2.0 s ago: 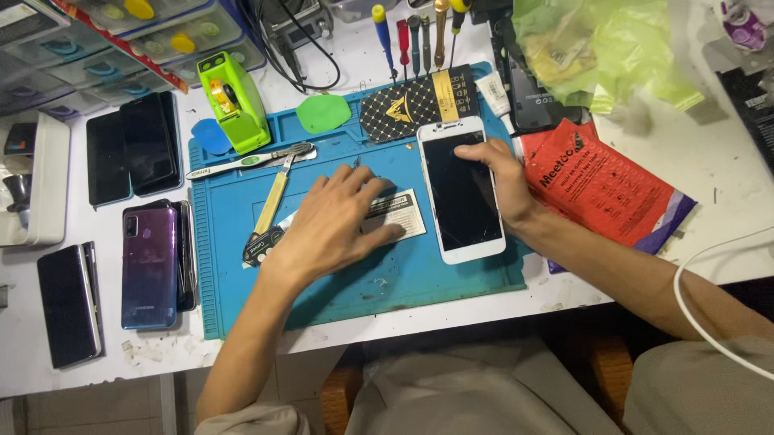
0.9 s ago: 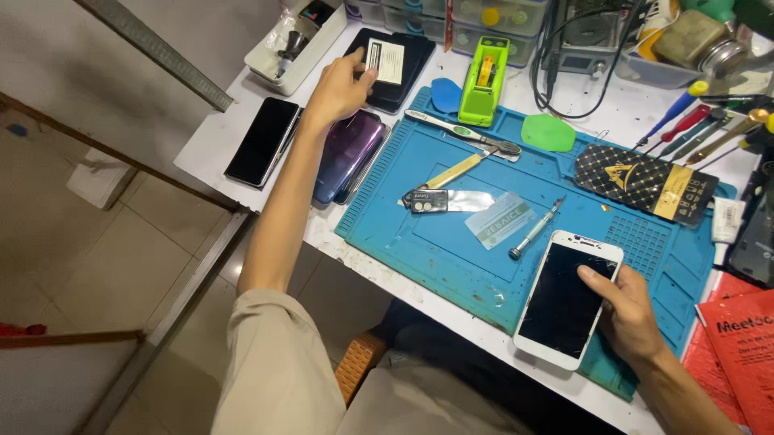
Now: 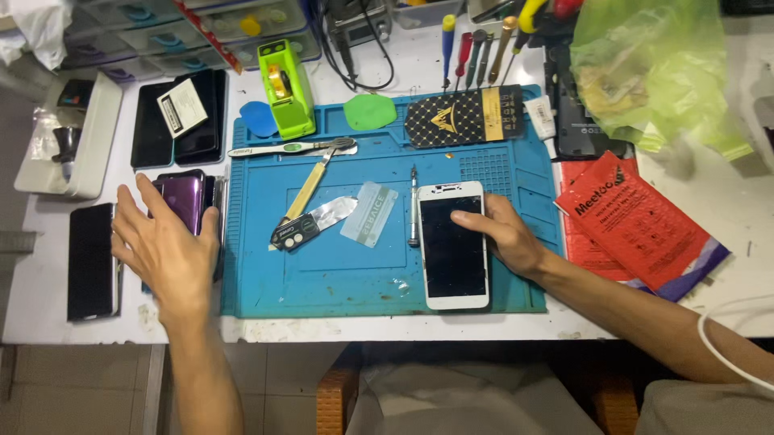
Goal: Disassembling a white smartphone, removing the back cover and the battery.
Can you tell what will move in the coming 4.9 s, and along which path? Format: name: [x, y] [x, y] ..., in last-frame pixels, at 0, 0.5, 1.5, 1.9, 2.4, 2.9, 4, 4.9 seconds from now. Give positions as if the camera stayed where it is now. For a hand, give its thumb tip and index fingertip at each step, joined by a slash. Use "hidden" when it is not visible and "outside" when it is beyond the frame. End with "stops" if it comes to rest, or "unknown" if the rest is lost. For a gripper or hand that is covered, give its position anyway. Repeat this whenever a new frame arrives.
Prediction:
white smartphone: [453, 245] [466, 233] [479, 200] [479, 206] [480, 188] [420, 210] [467, 189] [479, 176]
clear plastic pry card: [370, 214] [370, 214] [382, 201] [399, 191] [414, 225] [346, 159] [430, 240] [429, 243]
left hand: [212, 219]/[140, 184] [440, 216]/[441, 226] [388, 222]/[356, 197] [405, 185]/[399, 197] [450, 244]/[441, 238] [378, 161]/[382, 158] [457, 241]/[462, 257] [451, 241]/[451, 251]
right hand: [458, 220]/[446, 215] [465, 197]/[447, 205] [464, 201]/[466, 171] [467, 205]/[464, 177] [488, 178]/[485, 146] [486, 208]/[414, 228] [468, 217]/[461, 174] [452, 217]/[481, 163]

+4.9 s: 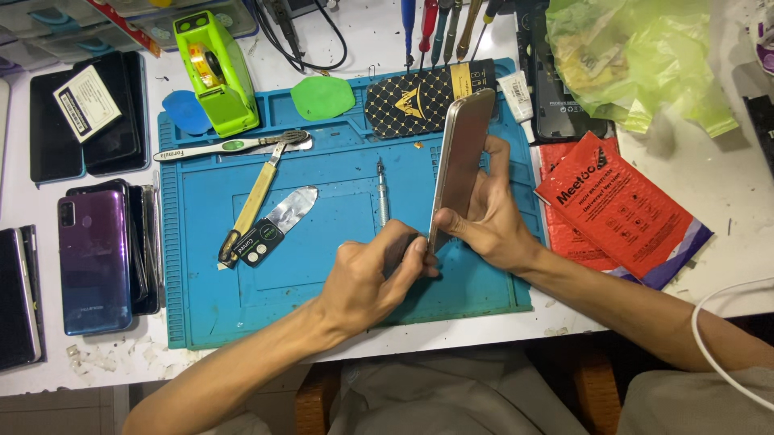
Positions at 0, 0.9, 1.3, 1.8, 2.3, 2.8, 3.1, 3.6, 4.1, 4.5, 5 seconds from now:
white smartphone: [457, 169] [458, 169] [454, 173] [443, 193] [423, 223] [424, 227] [428, 228] [431, 237] [438, 229] stops
clear plastic pry card: [405, 251] [404, 248] [402, 247] [403, 264] [393, 272] [393, 283] [402, 285] [405, 301] [421, 297] [404, 289] [405, 279]
left hand: [431, 248]/[431, 258] [426, 245]/[430, 260] [426, 244]/[429, 255] [425, 257]/[423, 274] [426, 258]/[428, 278] [426, 257]/[428, 283] [431, 268]/[422, 287] [437, 279]/[419, 307] [450, 266]/[454, 285] [433, 250]/[440, 269] [419, 238]/[428, 256]
right hand: [429, 220]/[458, 152] [428, 221]/[459, 153] [424, 227]/[453, 160] [449, 210]/[440, 170] [431, 227]/[408, 196] [430, 226]/[402, 201] [439, 213]/[413, 198] [431, 218]/[417, 215] [440, 221]/[415, 214] [432, 215]/[414, 214] [437, 205]/[418, 200]

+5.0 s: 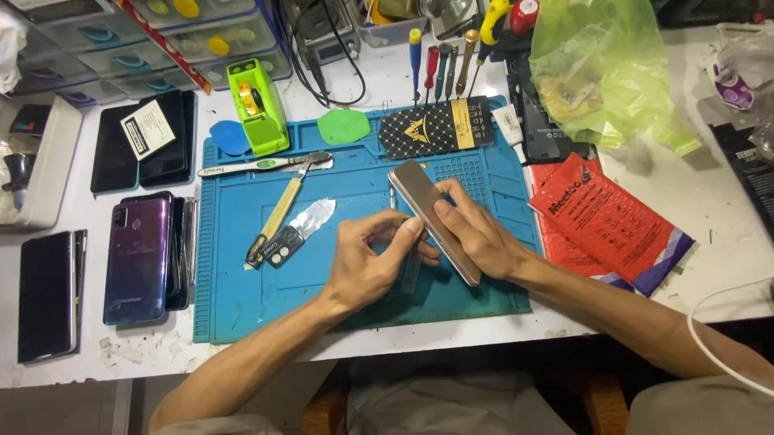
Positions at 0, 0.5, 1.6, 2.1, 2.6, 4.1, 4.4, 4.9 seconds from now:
white smartphone: [434, 224] [426, 214] [441, 225] [443, 225] [444, 218] [446, 190] [438, 216] [438, 223]
clear plastic pry card: [410, 263] [390, 238] [377, 213] hidden hidden [348, 191] [344, 196] [338, 205]
left hand: [422, 227]/[430, 244] [396, 202]/[403, 226] [365, 205]/[381, 199] [361, 208]/[376, 210] [376, 205]/[384, 213] [345, 172]/[323, 198] [382, 184]/[368, 154] [392, 199]/[389, 175]
right hand: [438, 206]/[423, 206] [427, 274]/[407, 196] [454, 215]/[417, 251] [450, 206]/[415, 246] [456, 189]/[399, 215] [475, 157]/[407, 186] [446, 204]/[410, 196] [435, 218]/[418, 199]

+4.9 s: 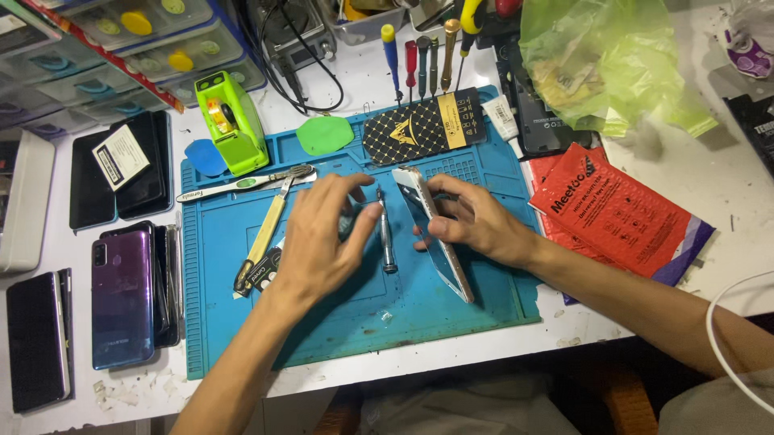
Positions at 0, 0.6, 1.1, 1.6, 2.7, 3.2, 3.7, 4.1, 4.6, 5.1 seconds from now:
white smartphone: [433, 234] [417, 245] [399, 253] [384, 282] [399, 200] [431, 216] [413, 230] [416, 233] [414, 232] [433, 228]
phone back cover: hidden hidden [427, 229] [455, 209] [462, 227] stops
Oppo phone battery: hidden hidden hidden [377, 283] [400, 208] [430, 225] [414, 239] [419, 243] [415, 242] [434, 239]
silver precision screwdriver: [386, 231] [386, 231] [386, 231] [386, 231] hidden [380, 215] [351, 228] [354, 219] [355, 216] [356, 212]
left hand: [380, 214]/[375, 187] [413, 244]/[388, 181] [388, 238]/[376, 202] [371, 258]/[390, 220] [384, 224]/[380, 202] [392, 243]/[373, 241] [382, 218]/[382, 188] [398, 234]/[405, 205] [381, 221]/[392, 211] [386, 224]/[376, 217]
right hand: [428, 233]/[410, 208] [416, 280]/[399, 217] [436, 235]/[402, 198] [467, 191]/[443, 157] [419, 226]/[414, 194] [435, 223]/[418, 176] [423, 242]/[407, 179] [430, 244]/[422, 181] [436, 213]/[421, 185] [446, 193]/[406, 227]

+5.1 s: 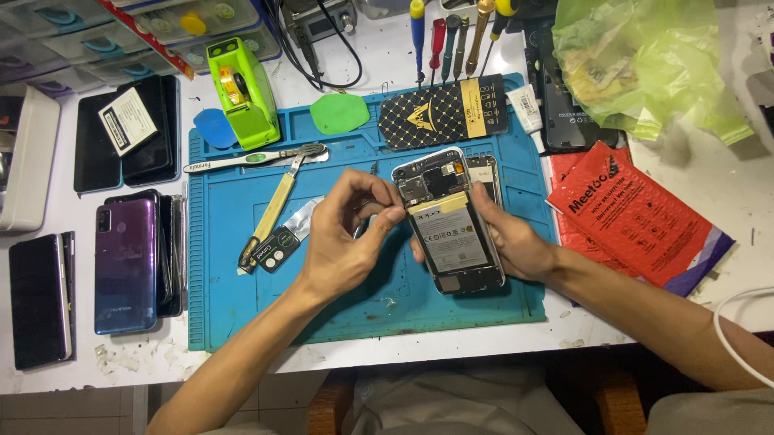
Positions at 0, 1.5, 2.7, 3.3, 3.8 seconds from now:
white smartphone: [449, 222] [454, 267] [445, 197] [442, 181] [442, 182]
Oppo phone battery: [450, 234] hidden [401, 266] stops
silver precision screwdriver: [369, 199] [371, 191] [363, 208] [361, 165] [392, 178]
left hand: [400, 214]/[390, 205] [459, 260]/[462, 227] [348, 207]/[328, 218] [361, 183]/[351, 182] [375, 190]/[370, 179]
right hand: [466, 187]/[420, 219] [453, 254]/[411, 245] [462, 220]/[430, 183] [465, 219]/[430, 166] [461, 213]/[428, 175]

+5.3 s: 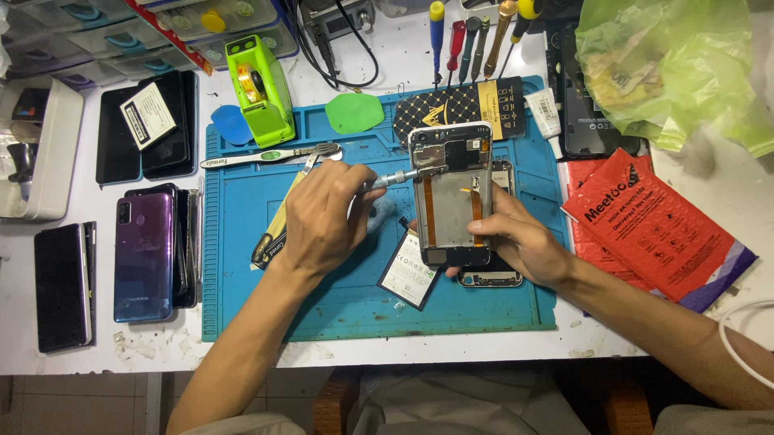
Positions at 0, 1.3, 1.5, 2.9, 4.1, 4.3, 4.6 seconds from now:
white smartphone: [452, 195] [455, 191] [455, 190] [465, 207] [460, 200] [454, 210] [449, 162]
silver precision screwdriver: [402, 178] [386, 175] [389, 176] [371, 199] [378, 188] stops
purple Samsung phone: [144, 256] [144, 256] [144, 256] [144, 256] [136, 253] [141, 253] [397, 250]
left hand: [382, 189]/[376, 181] [368, 189]/[375, 190] [373, 189]/[377, 191] [368, 195]/[351, 208] [194, 266]/[116, 269] [203, 273]/[115, 262] [399, 313]/[378, 210]
right hand: [474, 234]/[436, 193] [475, 224]/[438, 184] [474, 222]/[438, 179] [479, 181]/[510, 199] [457, 236]/[447, 216] [454, 245]/[446, 228] [450, 257]/[469, 154]

